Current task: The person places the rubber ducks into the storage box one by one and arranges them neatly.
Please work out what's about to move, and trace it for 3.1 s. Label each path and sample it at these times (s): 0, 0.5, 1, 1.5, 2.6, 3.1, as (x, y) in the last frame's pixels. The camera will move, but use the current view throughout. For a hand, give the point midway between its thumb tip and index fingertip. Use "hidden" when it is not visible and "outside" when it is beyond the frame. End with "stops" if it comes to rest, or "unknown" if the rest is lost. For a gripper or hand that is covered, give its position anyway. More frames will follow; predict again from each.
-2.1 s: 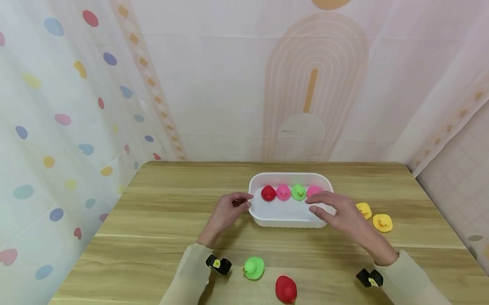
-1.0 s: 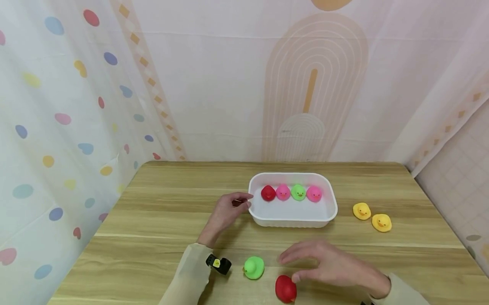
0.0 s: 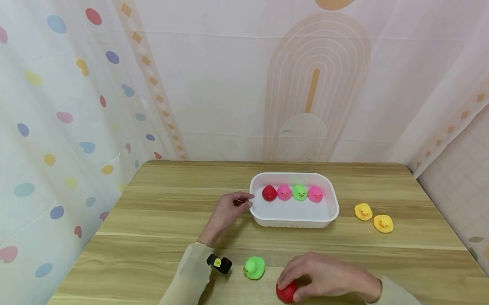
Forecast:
red rubber duck: (287, 291) (285, 280) (284, 247) (281, 228) (272, 206) (267, 207)
right hand: (274, 293) (273, 281) (274, 247) (270, 225) (259, 202) (255, 204)

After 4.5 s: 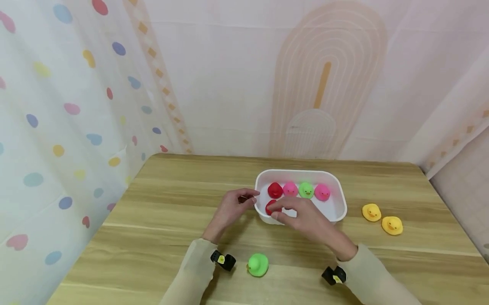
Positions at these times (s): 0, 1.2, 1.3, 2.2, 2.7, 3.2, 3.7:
green rubber duck: (258, 264) (260, 267) (263, 266) (264, 264) (269, 242) (280, 216) (286, 205)
right hand: (259, 212) (244, 267) (246, 267) (248, 265) (257, 240) (269, 213) (276, 202)

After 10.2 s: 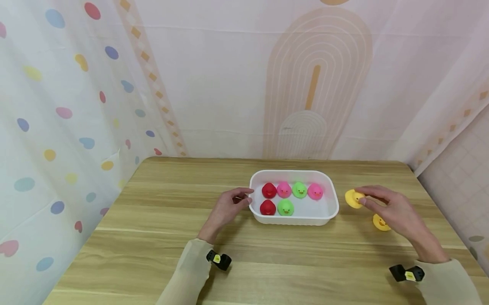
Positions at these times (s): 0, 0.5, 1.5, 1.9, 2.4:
yellow rubber duck: (355, 198) (344, 197) (316, 197) (308, 199) (303, 203)
right hand: (344, 195) (333, 194) (306, 195) (297, 198) (292, 201)

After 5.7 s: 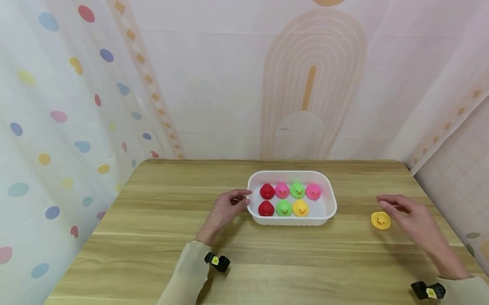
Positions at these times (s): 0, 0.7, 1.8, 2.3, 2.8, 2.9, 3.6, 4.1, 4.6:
yellow rubber duck: (380, 220) (380, 220) (378, 215) (371, 208) (361, 202) (358, 201) (336, 196) (325, 197) (319, 203)
right hand: (366, 200) (370, 210) (365, 210) (362, 203) (351, 198) (348, 197) (326, 193) (316, 195) (309, 202)

